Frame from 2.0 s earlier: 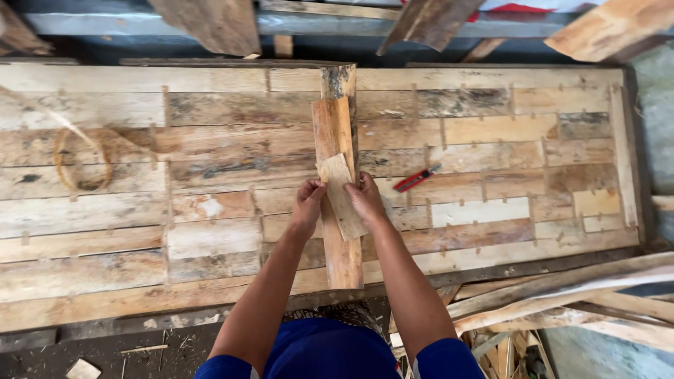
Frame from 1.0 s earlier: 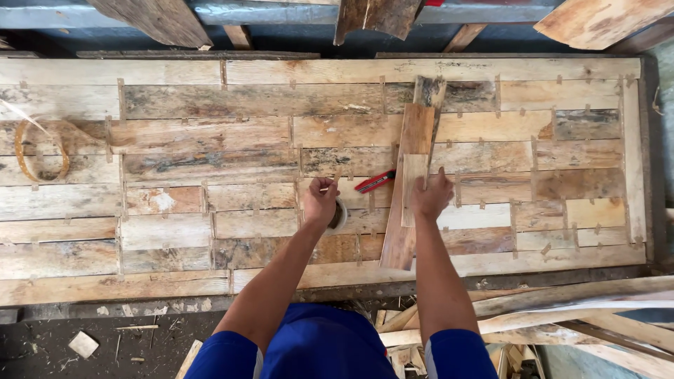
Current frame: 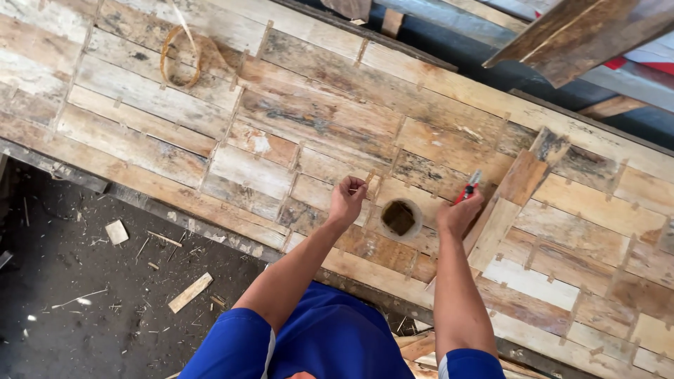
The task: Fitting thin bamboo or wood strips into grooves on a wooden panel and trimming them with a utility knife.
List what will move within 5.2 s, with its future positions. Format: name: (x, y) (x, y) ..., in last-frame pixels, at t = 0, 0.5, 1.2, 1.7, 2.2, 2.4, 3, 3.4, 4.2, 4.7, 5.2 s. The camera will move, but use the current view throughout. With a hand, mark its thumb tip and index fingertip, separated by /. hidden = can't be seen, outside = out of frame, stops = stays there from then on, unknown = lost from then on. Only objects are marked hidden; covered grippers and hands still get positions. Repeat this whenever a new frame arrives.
red utility knife: (468, 191) (359, 149) (329, 126) (363, 115) (364, 126) stops
short piece of brown paper tape: (369, 178) (338, 154) (297, 122) (296, 129) (300, 130) (302, 133) (322, 157) (324, 163) (328, 141) stops
left hand: (365, 186)/(363, 188) (308, 158)/(303, 140) (299, 147)/(290, 125) (295, 136)/(293, 131) (295, 135)/(294, 135) (298, 137)/(297, 141) (317, 164)/(315, 165) (319, 166)/(315, 166) (327, 147)/(320, 145) (329, 149)/(320, 147) (330, 152)/(321, 149)
right hand: (448, 199)/(475, 187) (357, 160)/(366, 152) (327, 141)/(338, 131) (356, 127)/(375, 114) (334, 125)/(346, 105) (331, 124)/(342, 105) (327, 155)/(331, 156) (327, 163)/(332, 165) (332, 130)/(336, 132) (332, 133)/(337, 132) (333, 134)/(346, 135)

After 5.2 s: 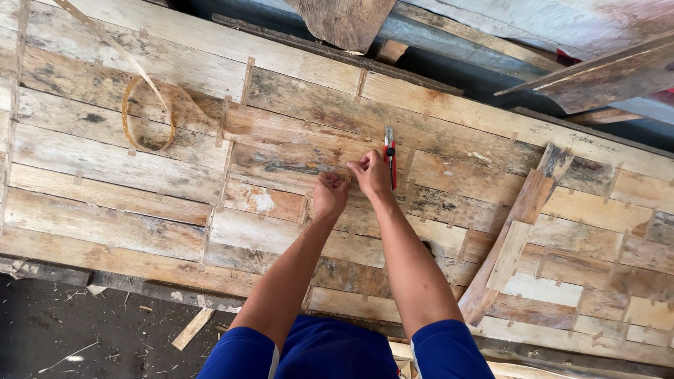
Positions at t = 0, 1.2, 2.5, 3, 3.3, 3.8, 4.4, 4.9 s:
short piece of brown paper tape: (347, 175) (348, 175) (347, 173) (349, 174) (350, 174) (337, 175) (319, 175) (313, 179)
left hand: (348, 182)/(336, 180) (351, 183)/(338, 179) (351, 185)/(341, 177) (350, 185)/(344, 178) (350, 187)/(345, 177) (349, 196)/(341, 187) (321, 181)/(311, 171) (314, 186)/(304, 173)

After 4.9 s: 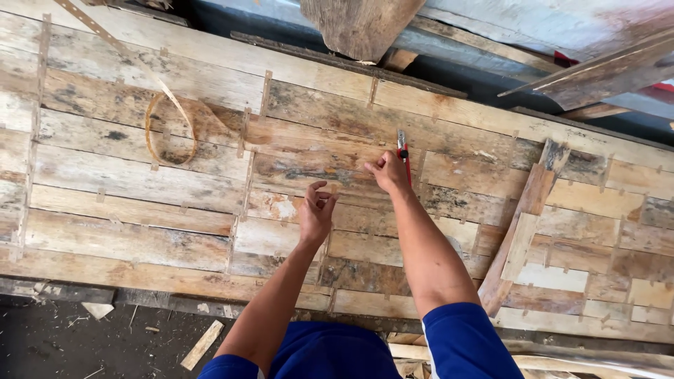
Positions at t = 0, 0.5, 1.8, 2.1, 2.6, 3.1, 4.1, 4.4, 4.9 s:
plastic cup with brown sponge: hidden (450, 245) (450, 245) (450, 245) (450, 244) (447, 243) (439, 239) (436, 246) (433, 250)
short piece of brown paper tape: (334, 189) (343, 199) (428, 250) (437, 253) (453, 247) (445, 243) (438, 242) hidden hidden
left hand: (335, 197)/(325, 184) (343, 206)/(332, 187) (424, 256)/(420, 253) (436, 258)/(427, 256) (443, 248)/(440, 245) (437, 247)/(427, 240) (432, 248)/(425, 241) (435, 256)/(424, 248) (425, 263)/(417, 260)
right hand: (363, 166)/(381, 166) (362, 174)/(362, 173) (434, 249)/(432, 251) (443, 252)/(443, 253) (461, 252)/(464, 248) (463, 250)/(482, 239) (435, 241)/(451, 237) (440, 245)/(448, 242) (430, 253)/(444, 247)

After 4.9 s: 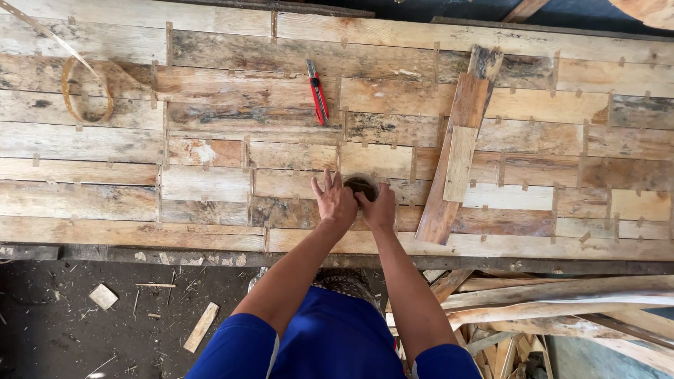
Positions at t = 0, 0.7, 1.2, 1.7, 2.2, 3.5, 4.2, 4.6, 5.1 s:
plastic cup with brown sponge: (360, 191) (361, 192) (361, 191) (362, 190) (362, 190) (366, 188) (358, 158) stops
short piece of brown paper tape: hidden hidden hidden hidden hidden hidden (248, 193) (264, 210) (285, 224)
left hand: (349, 202)/(343, 202) (350, 206)/(341, 202) (349, 201)/(345, 200) (353, 196)/(347, 188) (352, 198)/(348, 183) (303, 197)/(303, 198) (246, 198)/(246, 200) (260, 216)/(259, 216) (285, 230)/(282, 230)
right hand: (356, 193)/(374, 187) (362, 189)/(376, 189) (355, 194)/(373, 188) (359, 195)/(373, 188) (360, 193)/(377, 184) (387, 188)/(390, 182) (379, 180)/(388, 181) (297, 209)/(297, 210) (305, 216)/(308, 214)

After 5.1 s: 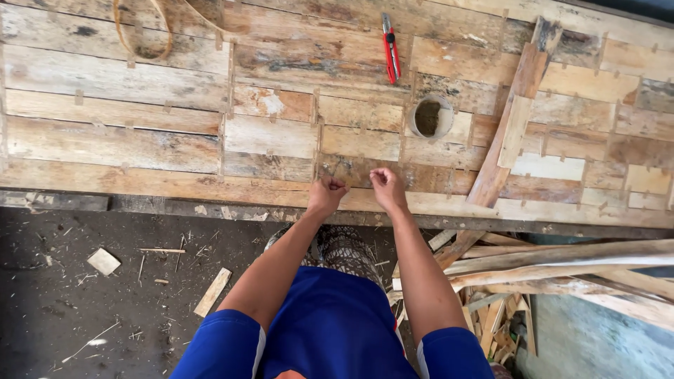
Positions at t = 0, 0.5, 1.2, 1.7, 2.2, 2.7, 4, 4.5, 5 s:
left hand: (347, 188)/(341, 189) (353, 193)/(344, 191) (358, 195)/(345, 195) stops
right hand: (371, 174)/(372, 173) (387, 178)/(389, 181) (358, 185)/(367, 184) (356, 184)/(368, 185) (356, 184)/(368, 183) (355, 185)/(369, 185) stops

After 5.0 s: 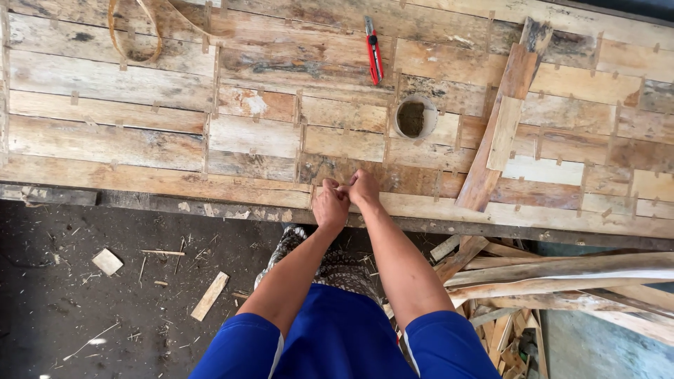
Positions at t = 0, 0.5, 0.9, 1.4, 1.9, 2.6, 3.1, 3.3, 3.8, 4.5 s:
short piece of brown paper tape: (343, 188) (337, 188) (328, 186) (331, 186) (332, 187) (327, 177) (315, 156) (309, 148) (310, 146) (306, 151)
left hand: (344, 197)/(334, 185) (337, 193)/(327, 186) (332, 186)/(322, 177) (334, 187)/(325, 177) (335, 188)/(326, 177) (331, 180)/(323, 172) (318, 159)/(311, 150) (314, 151)/(307, 143) (317, 147)/(310, 141) (312, 156)/(305, 147)
right hand: (340, 190)/(354, 184) (341, 188)/(354, 184) (344, 189)/(358, 185) (345, 185)/(361, 185) (344, 189)/(362, 183) (361, 147)/(368, 147) (326, 149)/(342, 128) (324, 149)/(341, 128) (369, 140)/(376, 128) (324, 148)/(337, 128)

